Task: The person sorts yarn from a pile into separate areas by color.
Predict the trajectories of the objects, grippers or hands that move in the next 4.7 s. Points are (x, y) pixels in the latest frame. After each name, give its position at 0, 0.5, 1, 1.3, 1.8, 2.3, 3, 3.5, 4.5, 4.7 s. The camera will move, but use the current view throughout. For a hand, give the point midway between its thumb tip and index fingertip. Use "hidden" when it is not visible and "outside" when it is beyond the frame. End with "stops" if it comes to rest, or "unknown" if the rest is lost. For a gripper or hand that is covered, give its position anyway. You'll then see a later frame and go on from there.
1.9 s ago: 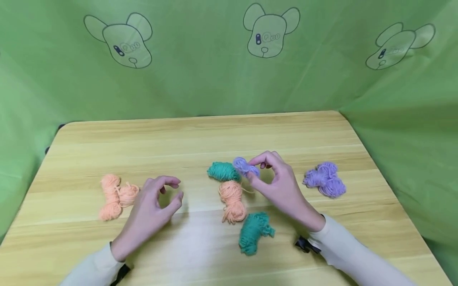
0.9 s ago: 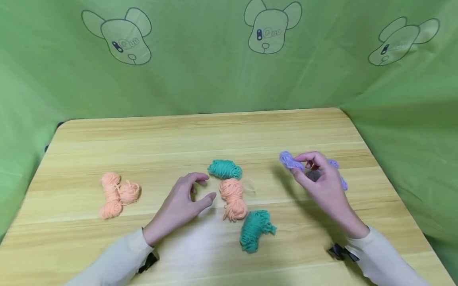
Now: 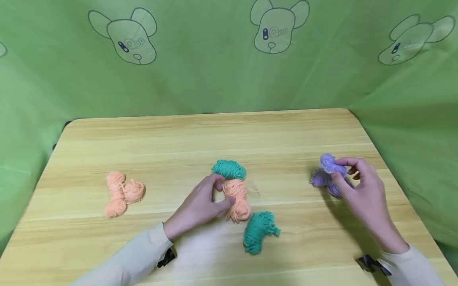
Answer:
purple yarn bundle: (333, 165) (340, 170) stops
peach yarn bundle: (238, 200) (238, 200) (238, 199) (238, 201) (233, 203) (224, 202) (206, 199) (192, 196) (167, 196) (159, 196)
left hand: (241, 190) (242, 189) (246, 189) (244, 193) (238, 195) (229, 196) (210, 196) (195, 196) (168, 196) (161, 196)
right hand: (344, 169) (351, 173) (350, 175) (349, 174) (345, 174) (344, 173) (337, 168) (325, 168) (280, 202) (275, 216)

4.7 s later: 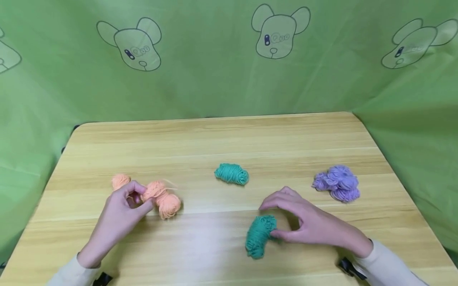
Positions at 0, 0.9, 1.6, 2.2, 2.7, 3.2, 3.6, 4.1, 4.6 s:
peach yarn bundle: (162, 199) (144, 197) (135, 200) (130, 205) stops
teal yarn bundle with frayed end: (260, 234) (258, 234) (256, 234) (252, 230) (248, 225) (243, 217) (241, 198) (238, 177) (235, 153)
left hand: (165, 198) (142, 202) (133, 205) (129, 207) (122, 201) (134, 182) (166, 175) (189, 176) (215, 175)
right hand: (277, 220) (272, 229) (271, 227) (268, 222) (266, 218) (262, 211) (260, 194) (259, 174) (254, 152)

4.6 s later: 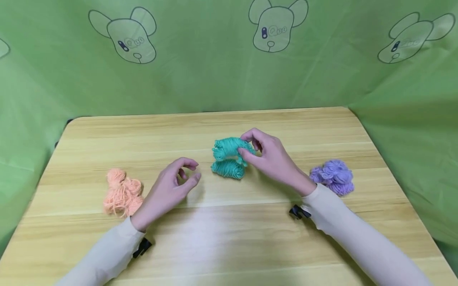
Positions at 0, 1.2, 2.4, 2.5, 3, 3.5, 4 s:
teal yarn bundle with frayed end: (232, 149) (229, 131) stops
teal oval yarn bundle: (228, 169) (228, 169) (226, 167) (225, 166) (218, 156) (220, 142) (223, 134)
left hand: (212, 170) (233, 163) (230, 170) (229, 170) (224, 164) (229, 152) (233, 145)
right hand: (251, 147) (247, 129) (259, 135) (262, 137) (275, 161) (286, 191) (290, 204)

